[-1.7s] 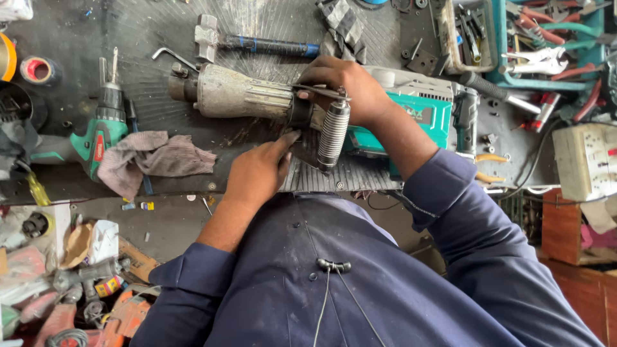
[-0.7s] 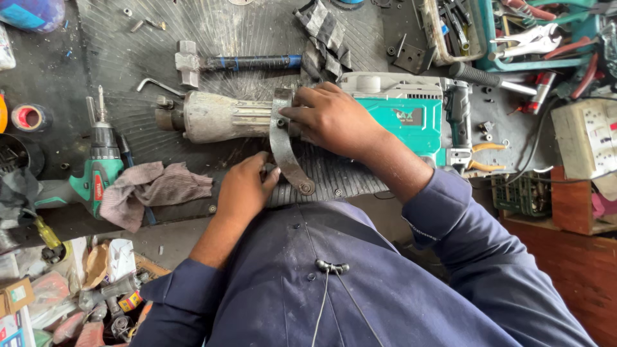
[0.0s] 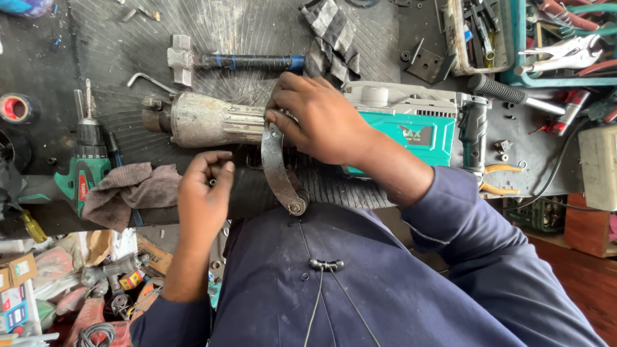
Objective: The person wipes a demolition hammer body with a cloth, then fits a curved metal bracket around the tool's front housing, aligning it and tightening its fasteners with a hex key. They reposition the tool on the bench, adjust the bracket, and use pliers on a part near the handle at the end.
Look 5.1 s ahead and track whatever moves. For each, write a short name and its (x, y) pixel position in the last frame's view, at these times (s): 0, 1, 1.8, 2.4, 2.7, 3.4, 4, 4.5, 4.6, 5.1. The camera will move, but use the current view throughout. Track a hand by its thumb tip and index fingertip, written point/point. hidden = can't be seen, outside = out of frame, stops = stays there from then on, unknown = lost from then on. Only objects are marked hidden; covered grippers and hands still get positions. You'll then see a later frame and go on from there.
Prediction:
curved metal bracket with ribbed handle: (277, 166) (276, 161) (340, 138) (333, 129) (342, 139) (331, 133) stops
black curved clamp band: hidden hidden (229, 176) (229, 176) (235, 180) (284, 137) (288, 129) (298, 131) stops
left hand: (231, 164)/(228, 157) (254, 156)/(243, 153) (213, 165)/(213, 149) (224, 172)/(213, 155) (227, 163)/(220, 157) (292, 113)/(276, 106) (298, 136)/(275, 88) (304, 140)/(287, 108) (304, 141)/(286, 110) (302, 141)/(282, 120)
right hand: (268, 123)/(270, 113) (309, 241)/(299, 186) (351, 128)/(351, 117) (333, 161)/(362, 88) (356, 146)/(342, 111) (345, 126)/(323, 101) (353, 125)/(328, 105) (354, 125)/(325, 109) (357, 122)/(326, 107) (356, 125)/(327, 115)

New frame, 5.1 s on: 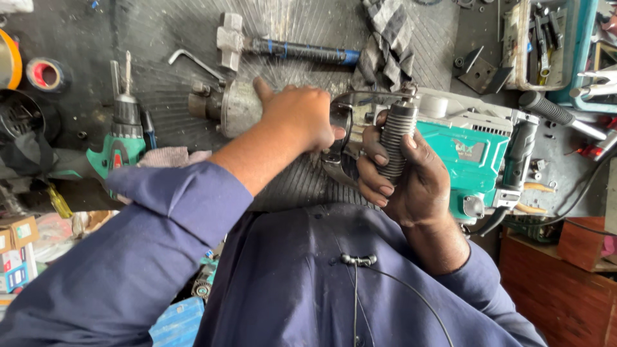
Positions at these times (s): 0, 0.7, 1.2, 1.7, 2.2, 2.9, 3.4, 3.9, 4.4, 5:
curved metal bracket with ribbed handle: (390, 142) (399, 100) (388, 166) (379, 174) (375, 177) (358, 184) (369, 178) (382, 163) (383, 165) (387, 171)
black curved clamp band: (339, 125) (340, 121) (339, 128) (335, 137) stops
short metal bolt: hidden hidden hidden hidden (241, 168) (336, 123) (346, 117) (344, 109) stops
left hand: (338, 138)/(317, 112) (349, 125)/(329, 96) (342, 143)/(326, 101) (343, 151)/(329, 96) (249, 173)/(238, 160) (336, 123)/(330, 110) (338, 112)/(336, 104) (310, 100)/(336, 96) (302, 92)/(334, 99) outside
right hand: (415, 136)/(383, 120) (438, 92)/(401, 83) (411, 207)/(381, 157) (389, 217)/(374, 186) (388, 206)/(371, 184) (357, 220)/(351, 198) (377, 198)/(361, 179) (399, 162)/(373, 151) (399, 164)/(374, 153) (396, 181)/(383, 153)

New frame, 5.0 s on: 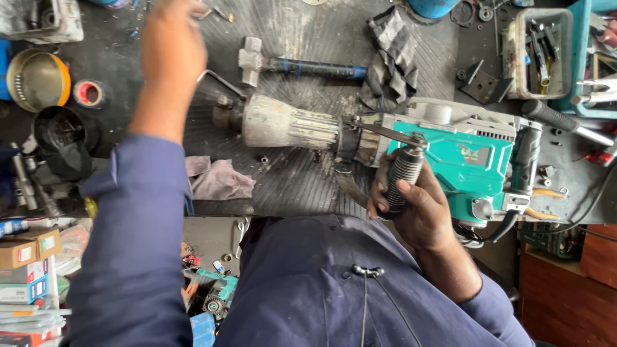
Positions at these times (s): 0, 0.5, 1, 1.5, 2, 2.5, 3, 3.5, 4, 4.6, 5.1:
curved metal bracket with ribbed handle: (396, 175) (408, 180) (406, 168) (405, 101) (402, 98) (401, 107) (400, 112) (402, 129) (424, 171) (436, 188) (438, 192)
black curved clamp band: (348, 141) (348, 141) (348, 141) (349, 130) (347, 128) (349, 132) (351, 137) (348, 131) (352, 137) stops
short metal bolt: (356, 121) (356, 121) (356, 121) (353, 106) (352, 105) (353, 110) (354, 114) (352, 112) (358, 114) stops
short metal bolt: hidden hidden hidden (345, 157) (344, 154) (343, 157) (343, 157) (339, 169) hidden hidden hidden
right hand: (405, 185)/(391, 160) (403, 190)/(410, 172) (409, 185)/(409, 153) (427, 87)/(400, 89) (417, 85)/(395, 90) (415, 92)/(393, 95) (424, 116)/(393, 108) (354, 180)/(349, 158) (365, 199)/(355, 178) (362, 208)/(355, 188) (370, 214)/(357, 191)

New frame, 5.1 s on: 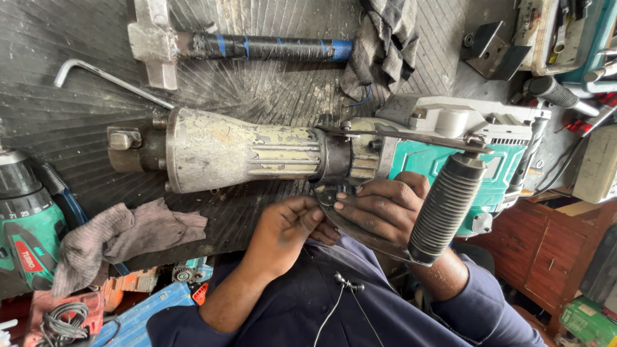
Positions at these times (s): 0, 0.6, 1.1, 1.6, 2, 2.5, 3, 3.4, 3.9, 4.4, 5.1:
curved metal bracket with ribbed handle: (433, 200) (434, 202) (436, 203) (438, 201) (436, 199) (437, 201) (434, 199) (421, 214) (385, 185) (370, 179) (385, 180)
left hand: (320, 212)/(331, 214) (326, 213)/(333, 203) (323, 213)/(326, 200) (328, 214)/(332, 204) (325, 207)/(328, 198) (328, 205)/(332, 199) (325, 208)/(334, 201) (318, 223)/(311, 205) (223, 184)/(212, 173) (314, 183)/(310, 178) (298, 184)/(303, 168)
right hand: (353, 223)/(338, 202) (347, 222)/(337, 204) (346, 225)/(337, 203) (350, 226)/(341, 203) (347, 216)/(340, 199) (346, 218)/(341, 201) (347, 216)/(338, 200) (347, 221)/(335, 202) (344, 207)/(324, 188) (331, 203)/(324, 191) (335, 202)/(326, 187)

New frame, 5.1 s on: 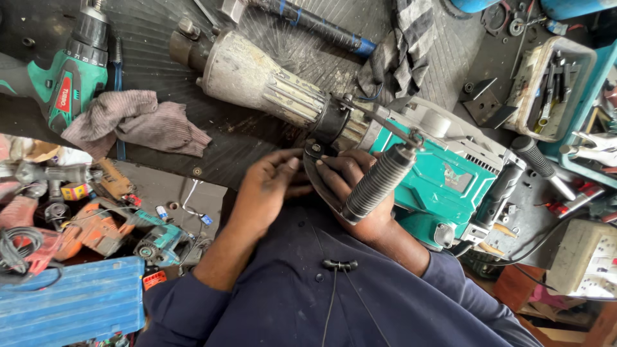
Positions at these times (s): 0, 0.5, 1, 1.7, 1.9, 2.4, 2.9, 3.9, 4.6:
curved metal bracket with ribbed handle: (370, 176) (407, 131) (419, 124) (409, 151) (408, 153) (414, 139) (410, 139) (405, 121) (403, 120)
short metal bolt: (315, 148) (326, 155) (333, 151) (325, 153) (327, 154) (329, 154) (330, 152) (329, 134) hidden
left hand: (295, 161)/(305, 152) (319, 154)/(325, 155) (326, 153)/(334, 155) (323, 154)/(328, 152) (325, 154)/(329, 152) (329, 156)/(339, 162) (330, 155)/(335, 159) (326, 134)/(339, 146) outside
right hand: (321, 185)/(318, 162) (345, 150)/(325, 140) (345, 148)/(324, 127) (340, 151)/(325, 132) (340, 150)/(325, 129) (349, 152)/(334, 136) (345, 153)/(328, 134) (342, 144)/(325, 122) (343, 136)/(325, 121)

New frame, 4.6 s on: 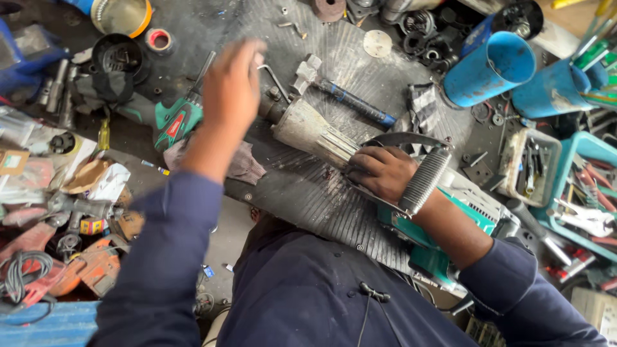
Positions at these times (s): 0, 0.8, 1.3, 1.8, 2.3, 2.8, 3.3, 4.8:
teal and grey demolition hammer: (381, 173) (379, 175) (376, 171) (368, 166) (366, 168) (365, 171) (363, 174) (377, 175)
curved metal bracket with ribbed handle: (415, 176) (419, 186) (412, 171) (402, 141) (399, 134) (397, 138) (395, 142) (417, 168)
long silver hex key: (276, 81) (258, 113) (314, 209) (316, 204) (328, 201) (318, 198) (317, 203) (320, 220)
short metal bolt: hidden hidden hidden hidden (353, 156) (348, 160) (345, 162) (352, 187)
left hand: (262, 55)/(265, 46) (210, 144)/(224, 134) (298, 226)/(296, 228) (305, 223)/(303, 227) (319, 220)/(324, 223) (308, 212)/(319, 220) (320, 230)/(315, 208) (321, 212)/(322, 228)
right hand: (366, 186)/(352, 172) (362, 189)/(351, 176) (358, 182)/(349, 169) (354, 171)/(347, 160) (367, 147)/(358, 134) (361, 154)/(352, 142) (361, 155)/(355, 142) (369, 186)/(351, 174)

